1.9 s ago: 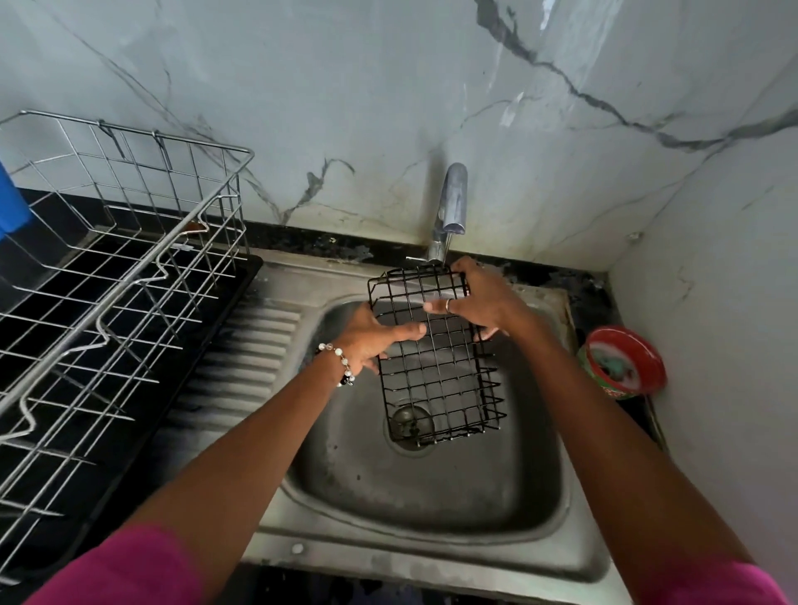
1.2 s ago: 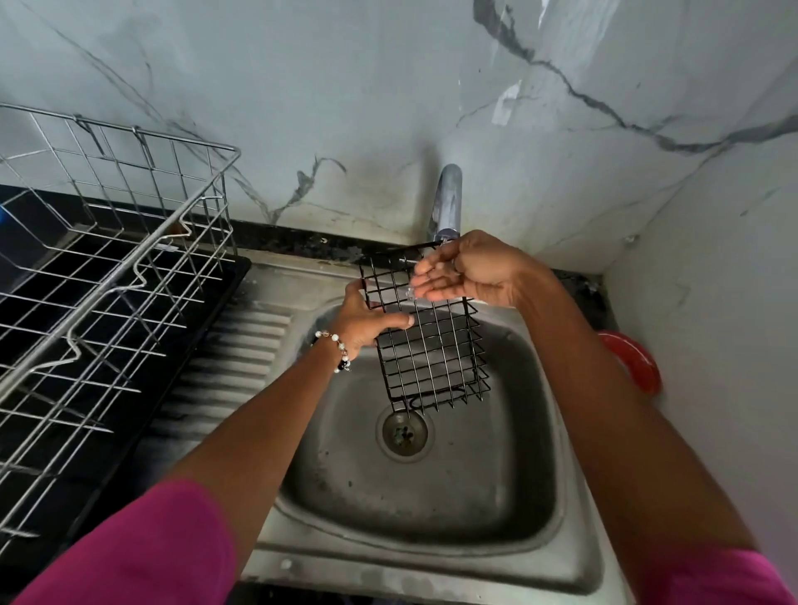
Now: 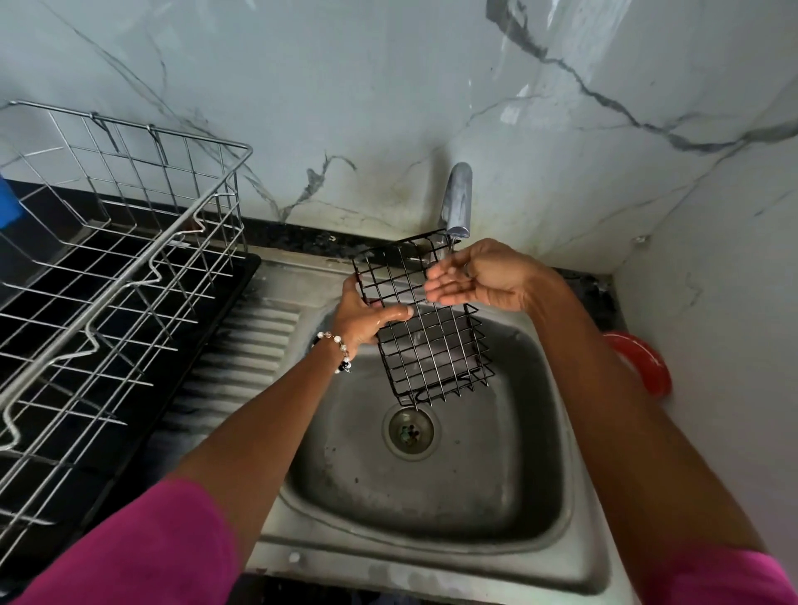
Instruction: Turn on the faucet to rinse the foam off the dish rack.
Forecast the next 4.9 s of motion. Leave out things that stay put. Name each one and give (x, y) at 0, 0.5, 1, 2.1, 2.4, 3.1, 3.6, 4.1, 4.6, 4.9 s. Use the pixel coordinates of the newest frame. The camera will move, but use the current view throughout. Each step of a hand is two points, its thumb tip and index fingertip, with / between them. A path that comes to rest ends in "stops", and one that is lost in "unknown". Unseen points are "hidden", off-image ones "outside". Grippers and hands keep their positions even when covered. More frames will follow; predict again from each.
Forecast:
black wire dish rack: (423, 319) (396, 314) (391, 308) (394, 353) (401, 366) (408, 365) (377, 376) (375, 377) (377, 374) (386, 375)
left hand: (413, 312)/(360, 277) (387, 307)/(329, 272) (386, 302)/(318, 267) (385, 352)/(342, 281) (401, 372)/(378, 277) (418, 370)/(398, 268) (386, 358)/(325, 293) (383, 358)/(321, 298) (379, 355)/(315, 304) (388, 354)/(317, 302)
right hand: (450, 279)/(429, 279) (443, 281)/(422, 283) (450, 285)/(428, 287) (468, 259)/(448, 259) (452, 265)/(433, 268) (456, 270)/(432, 265) (411, 252)/(412, 267) (411, 284)/(415, 266) (427, 254)/(425, 246) (462, 285)/(458, 282)

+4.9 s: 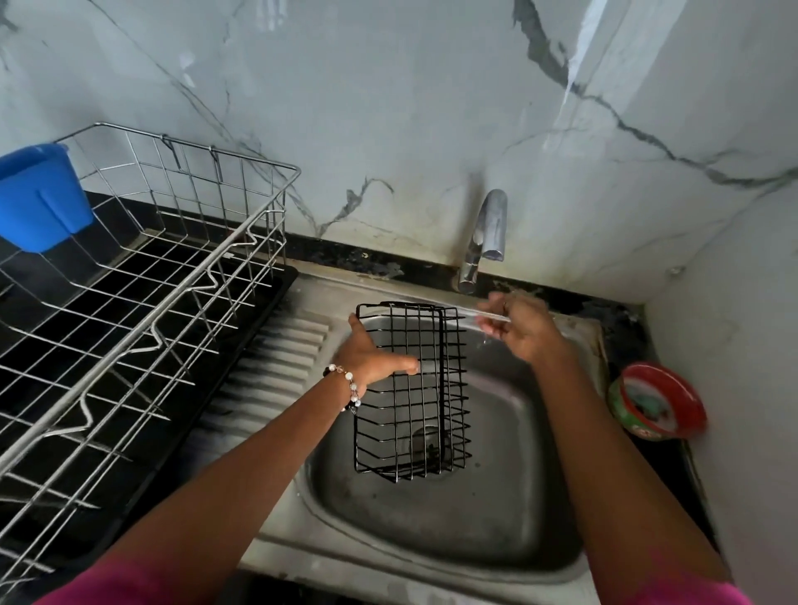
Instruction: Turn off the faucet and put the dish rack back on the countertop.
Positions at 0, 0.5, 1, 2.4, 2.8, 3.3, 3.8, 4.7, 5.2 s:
black wire dish rack: (411, 390) (448, 379) (473, 415) (470, 412) (477, 432) (449, 397) outside (70, 340) (73, 336)
left hand: (416, 370)/(349, 315) (440, 365)/(349, 359) (418, 371)/(403, 384) (433, 383)/(375, 373) (440, 397)/(379, 390) (374, 358)/(327, 325) outside outside/(9, 382) outside
right hand: (490, 307)/(487, 304) (494, 388)/(526, 395) (524, 405)/(546, 403) (524, 399)/(549, 386) (532, 411)/(548, 398) (541, 353)/(546, 333) (2, 75)/(161, 104) (82, 269)/(109, 268) (94, 262)/(149, 227)

